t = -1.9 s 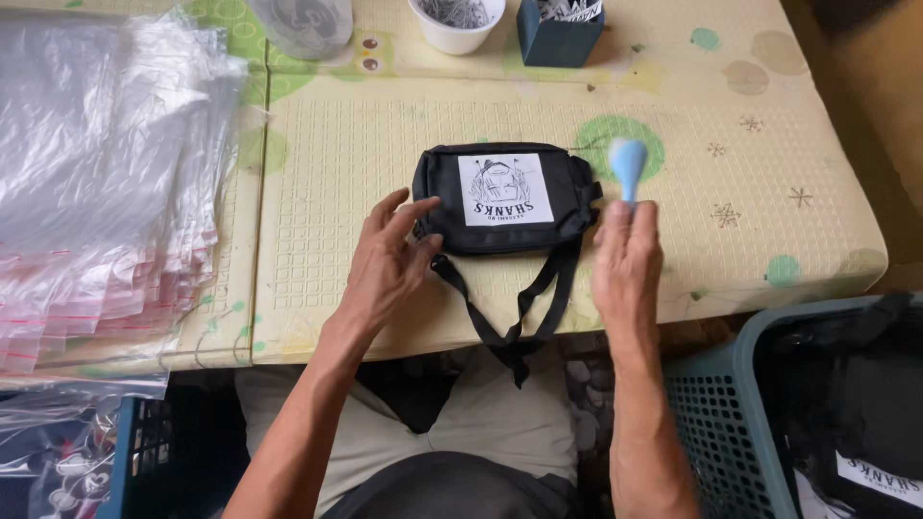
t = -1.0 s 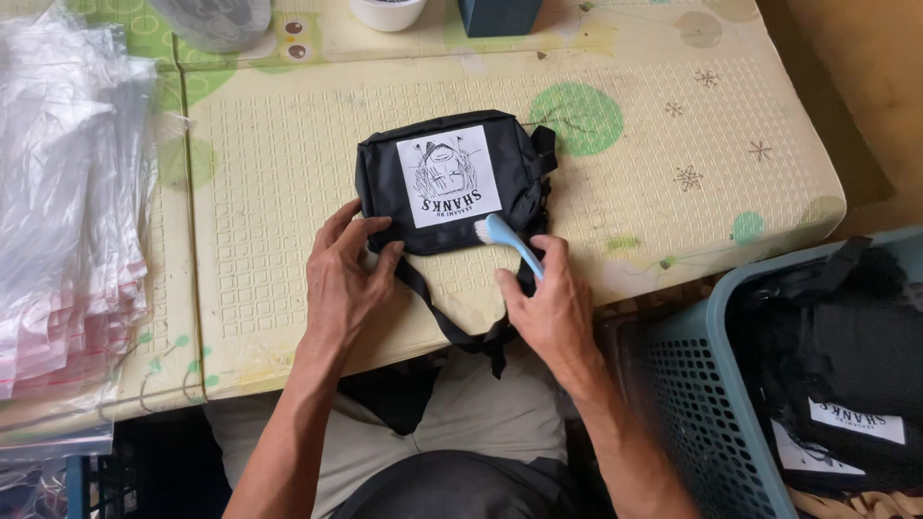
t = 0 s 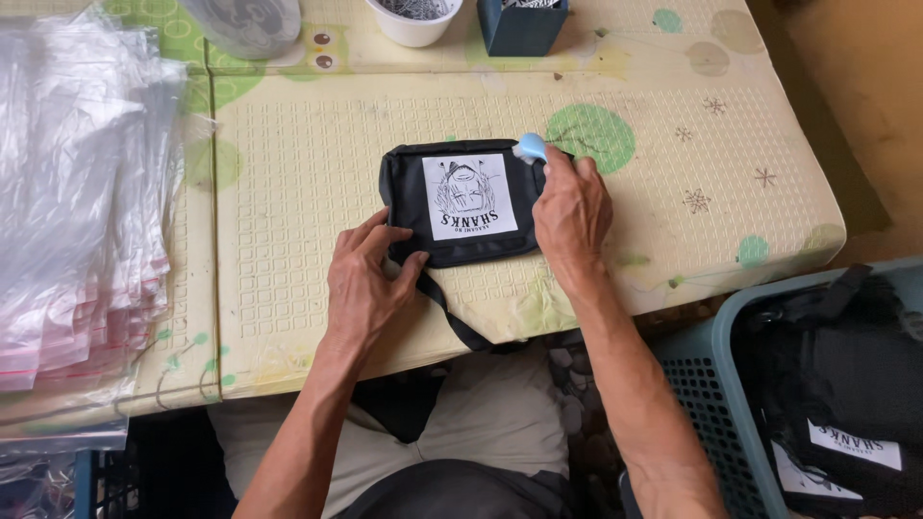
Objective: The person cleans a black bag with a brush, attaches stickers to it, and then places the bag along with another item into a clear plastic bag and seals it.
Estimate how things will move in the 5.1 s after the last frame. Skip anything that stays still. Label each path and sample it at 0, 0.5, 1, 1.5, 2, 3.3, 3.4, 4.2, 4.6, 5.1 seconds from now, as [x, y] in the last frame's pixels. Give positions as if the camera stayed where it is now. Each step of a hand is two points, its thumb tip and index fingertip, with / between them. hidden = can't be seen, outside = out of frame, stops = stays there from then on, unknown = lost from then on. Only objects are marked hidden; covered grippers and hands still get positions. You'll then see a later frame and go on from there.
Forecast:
light blue brush: [538, 151] [408, 180] [546, 214] [531, 195] [492, 176] [422, 139] [422, 141] [405, 121] [433, 133] [429, 124]
left hand: [423, 256]/[408, 233] [417, 260]/[386, 229] [425, 257]/[400, 225] [426, 258]/[398, 228] [425, 258]/[395, 227] [415, 216]/[372, 197] [403, 194]/[374, 174] [400, 214]/[405, 177] [401, 207]/[412, 160] [397, 206]/[399, 164]
right hand: [550, 168]/[547, 151] [420, 199]/[415, 185] [564, 237]/[559, 217] [542, 225]/[536, 200] [502, 211]/[496, 186] [440, 151]/[428, 133] [440, 156]/[428, 138] [432, 127]/[406, 116] [456, 143]/[435, 130] [455, 137]/[439, 123]

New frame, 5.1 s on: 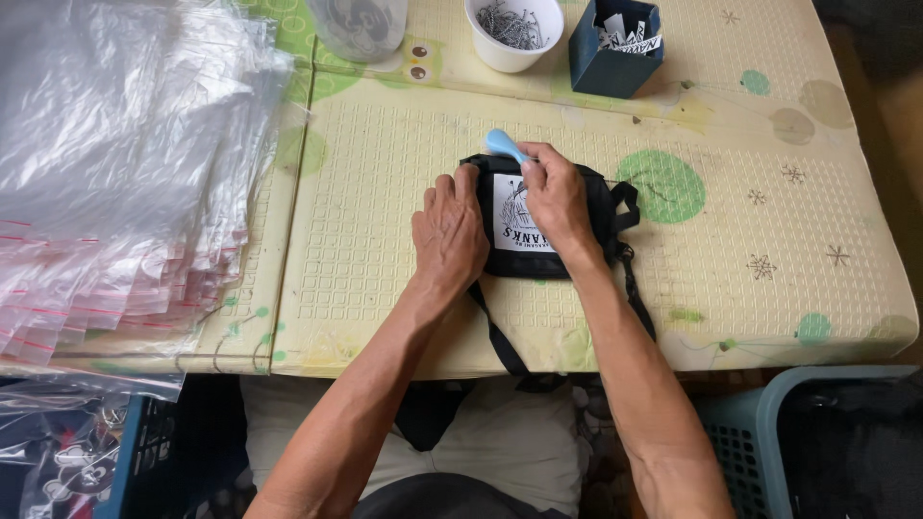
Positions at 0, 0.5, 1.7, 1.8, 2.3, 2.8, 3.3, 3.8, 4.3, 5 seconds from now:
light blue brush: [509, 147] [512, 152] [670, 178] [680, 181] [642, 170] [648, 213] [661, 226] [492, 265] [731, 311] [611, 264]
left hand: [462, 219]/[472, 180] [468, 181]/[476, 183] [523, 188]/[519, 183] [587, 194]/[595, 164] [585, 184]/[583, 182] [578, 187]/[561, 172] [600, 184]/[578, 180] [597, 160]/[583, 189] [578, 295]/[573, 254] [549, 207]/[538, 210]
right hand: [531, 164]/[517, 148] [527, 163]/[516, 146] [687, 205]/[678, 182] [697, 207]/[685, 183] [659, 192]/[647, 171] [671, 230]/[650, 218] [693, 247]/[668, 220] [492, 300]/[490, 263] [738, 339]/[745, 310] [616, 291]/[617, 267]

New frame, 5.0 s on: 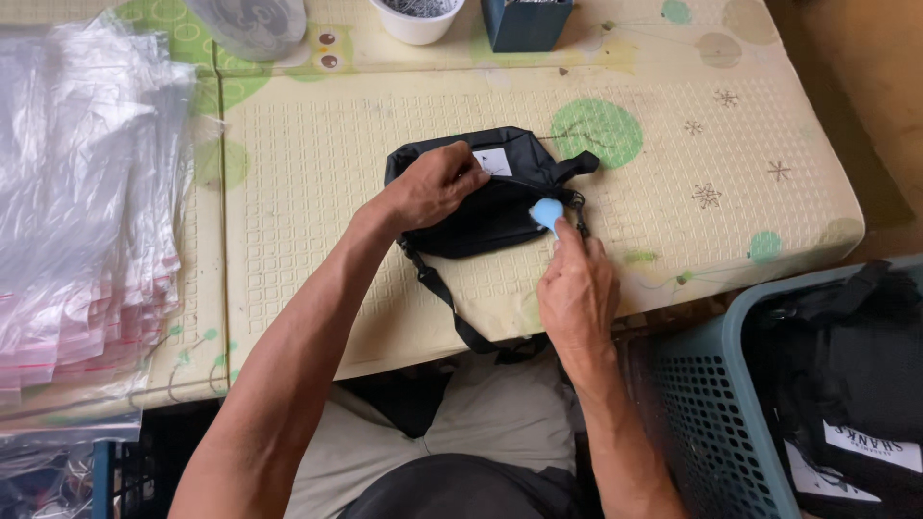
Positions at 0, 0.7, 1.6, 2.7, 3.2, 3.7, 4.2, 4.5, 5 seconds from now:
black bag with white SHANKS print: [476, 192] [474, 188] [477, 186] [475, 187] [472, 189] [451, 189] [451, 182] [450, 182] [457, 188]
light blue brush: [551, 218] [552, 215] [486, 243] [570, 224] [675, 169] [636, 175] [637, 176] stops
left hand: [482, 172]/[474, 177] [480, 175]/[472, 184] [480, 170]/[472, 183] [499, 201]/[487, 199] [480, 246]/[466, 227] [435, 247]/[416, 226] [433, 236]/[395, 203] [432, 237]/[408, 213] [394, 210]/[402, 208]
right hand: [561, 243]/[558, 220] [569, 240]/[557, 219] [507, 274]/[491, 257] [587, 247]/[574, 223] [680, 190]/[688, 176] [633, 199]/[648, 183] [636, 197]/[654, 180] [637, 198]/[659, 181] [548, 231]/[549, 217]

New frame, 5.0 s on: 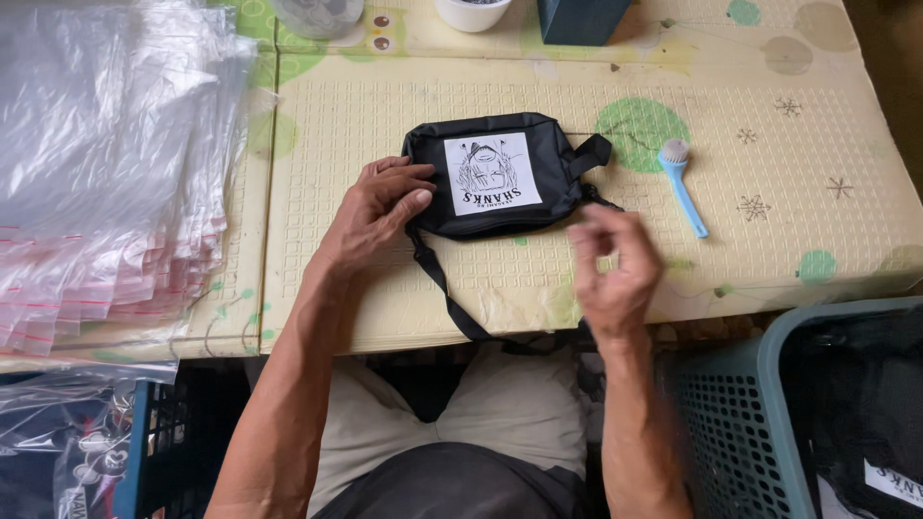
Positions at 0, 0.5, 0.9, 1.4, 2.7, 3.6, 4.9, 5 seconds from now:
left hand: [428, 191]/[436, 190] [425, 197]/[431, 198] [421, 185]/[431, 187] [416, 182]/[429, 196] [423, 184]/[433, 195] [449, 203]/[435, 208] [518, 190]/[510, 198] [520, 193]/[512, 201]
right hand: [580, 225]/[583, 210] [459, 211]/[449, 190] [420, 222]/[427, 213] [412, 209]/[417, 209] [435, 227]/[441, 228] [499, 247]/[508, 245] [527, 223]/[522, 210] [526, 220]/[523, 212]

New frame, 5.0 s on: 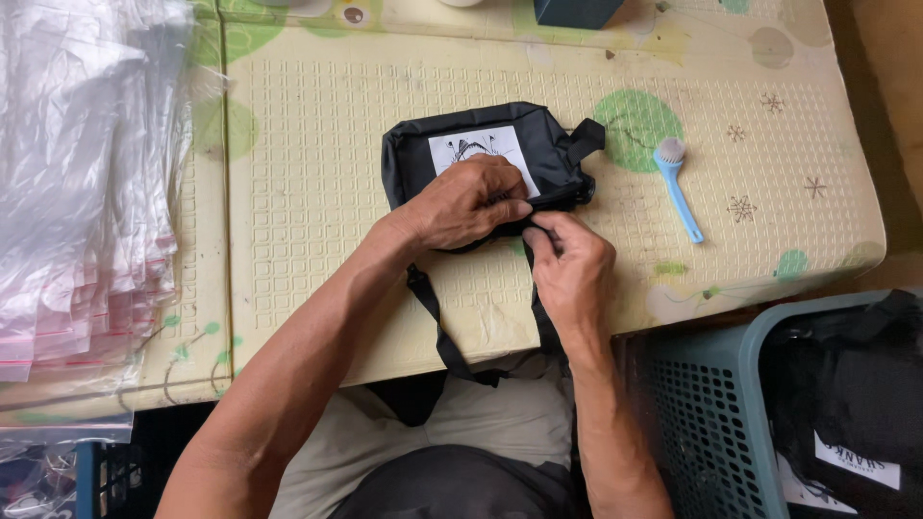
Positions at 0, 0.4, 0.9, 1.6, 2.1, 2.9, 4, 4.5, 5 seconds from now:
left hand: [530, 206]/[520, 214] [533, 218]/[522, 224] [522, 202]/[514, 208] [541, 223]/[529, 226] [533, 208]/[524, 208] [535, 207]/[531, 204] [537, 209]/[531, 208] [555, 233]/[542, 232] [543, 213]/[535, 212]
right hand: [531, 231]/[529, 224] [550, 186]/[601, 162] [561, 241]/[597, 225] [558, 175]/[611, 155] [527, 262]/[570, 240] [533, 220]/[623, 165] [538, 236]/[566, 232] [561, 193]/[608, 147] [574, 209]/[609, 163]

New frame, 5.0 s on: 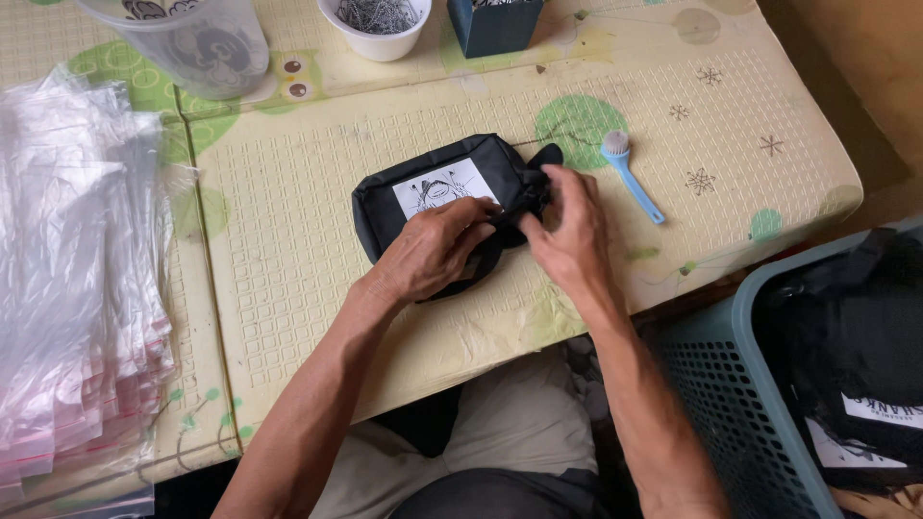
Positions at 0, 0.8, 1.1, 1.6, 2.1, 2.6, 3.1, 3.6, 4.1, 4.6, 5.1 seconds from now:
left hand: [490, 230]/[484, 231] [499, 240]/[493, 238] [503, 247]/[481, 216] [496, 245]/[484, 240] [504, 236]/[493, 233] [505, 242]/[519, 217] [515, 233]/[525, 201] [527, 209]/[527, 165] [528, 223]/[531, 161] stops
right hand: [529, 219]/[550, 170] [513, 241]/[561, 180] [505, 234]/[522, 160] [516, 171]/[516, 131] [511, 248]/[547, 190] [539, 213]/[549, 188] [537, 230]/[551, 179] [521, 211]/[538, 189] [537, 235]/[560, 198] [541, 226]/[561, 202] [473, 270]/[497, 267]

